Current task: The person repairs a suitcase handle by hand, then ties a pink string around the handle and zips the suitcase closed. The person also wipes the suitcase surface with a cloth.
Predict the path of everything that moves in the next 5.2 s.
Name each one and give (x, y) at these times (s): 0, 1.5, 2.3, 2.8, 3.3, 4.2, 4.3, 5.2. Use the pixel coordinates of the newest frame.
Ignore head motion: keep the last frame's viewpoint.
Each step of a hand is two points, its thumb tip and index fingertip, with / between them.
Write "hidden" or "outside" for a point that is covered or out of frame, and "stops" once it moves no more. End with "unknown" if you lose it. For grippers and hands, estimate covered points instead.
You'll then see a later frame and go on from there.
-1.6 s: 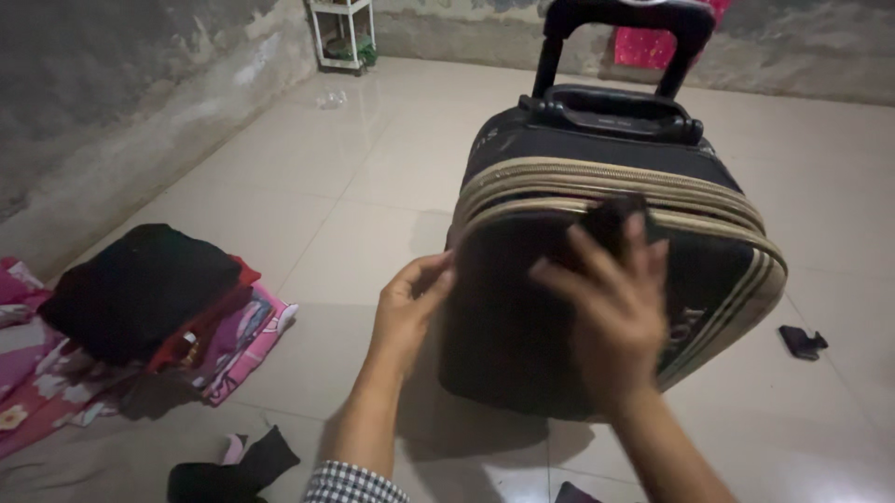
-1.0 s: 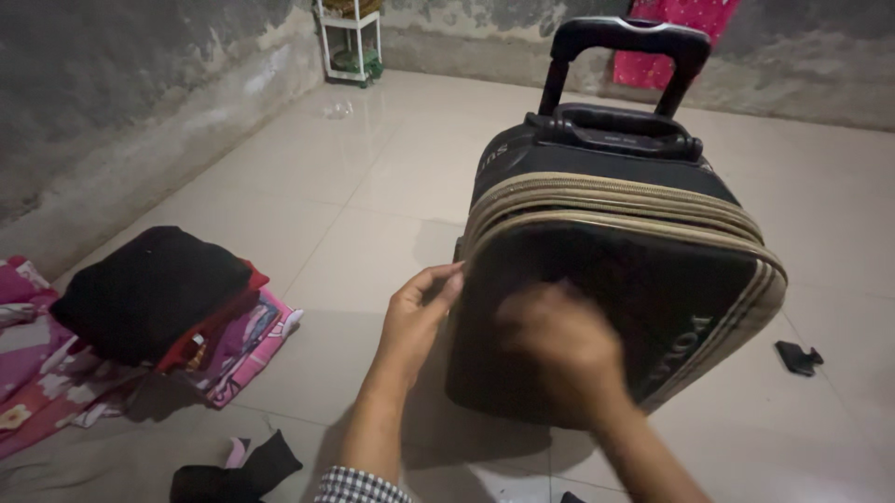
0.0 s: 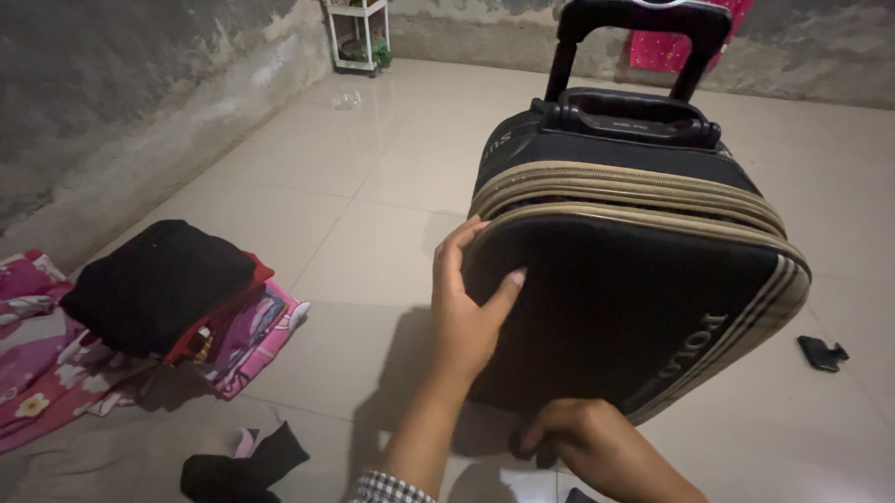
small black wiping cloth: (536, 446) (514, 402) (552, 387) (551, 385) (571, 387) (487, 369) (480, 368) (524, 335)
left hand: (522, 273)/(483, 224) (476, 261)/(476, 243) (536, 270)/(511, 215) (545, 262)/(503, 218) (521, 281)/(498, 222) (475, 326)/(458, 303) (476, 331)/(462, 305) (472, 380)/(456, 350)
right hand: (559, 448)/(524, 445) (545, 408)/(517, 405) (589, 393)/(553, 386) (587, 393)/(550, 385) (584, 380)/(567, 384) (511, 434)/(496, 425) (520, 407)/(499, 393) (548, 395)/(540, 390)

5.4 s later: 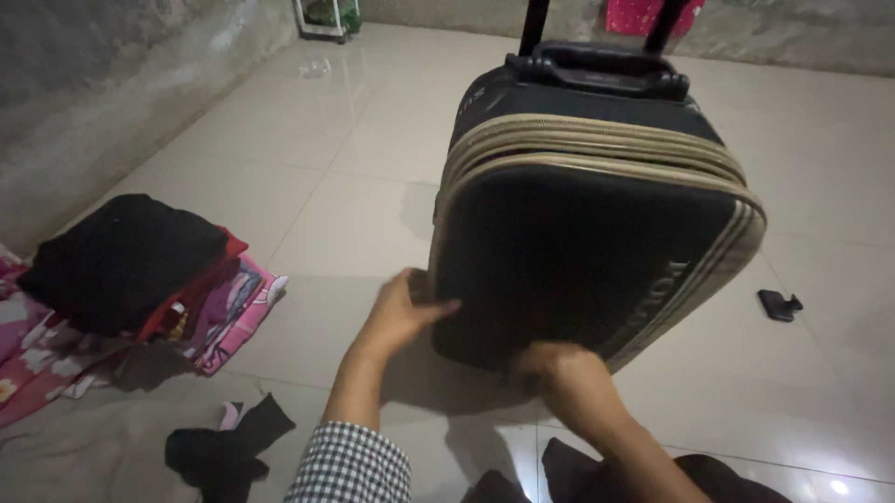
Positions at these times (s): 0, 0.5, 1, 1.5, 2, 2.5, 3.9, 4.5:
black suitcase with beige trim: (590, 201) (598, 214) (609, 233) (616, 222) (616, 218) (623, 215) (615, 234) (608, 242)
small black wiping cloth: (529, 372) (621, 319) (769, 285) (669, 210) (670, 215) (581, 232) (536, 91) (597, 87)
left hand: (459, 305)/(411, 265) (514, 302)/(455, 259) (541, 323)/(540, 310) (499, 248)/(484, 219) (505, 259)/(489, 233) (510, 291)/(496, 261) (492, 284)/(495, 271) (483, 290)/(485, 277)
right hand: (547, 373)/(519, 367) (636, 315)/(618, 296) (785, 303)/(809, 291) (644, 258)/(632, 258) (653, 245)/(651, 272) (596, 257)/(587, 234) (537, 116)/(525, 104) (602, 79)/(611, 74)

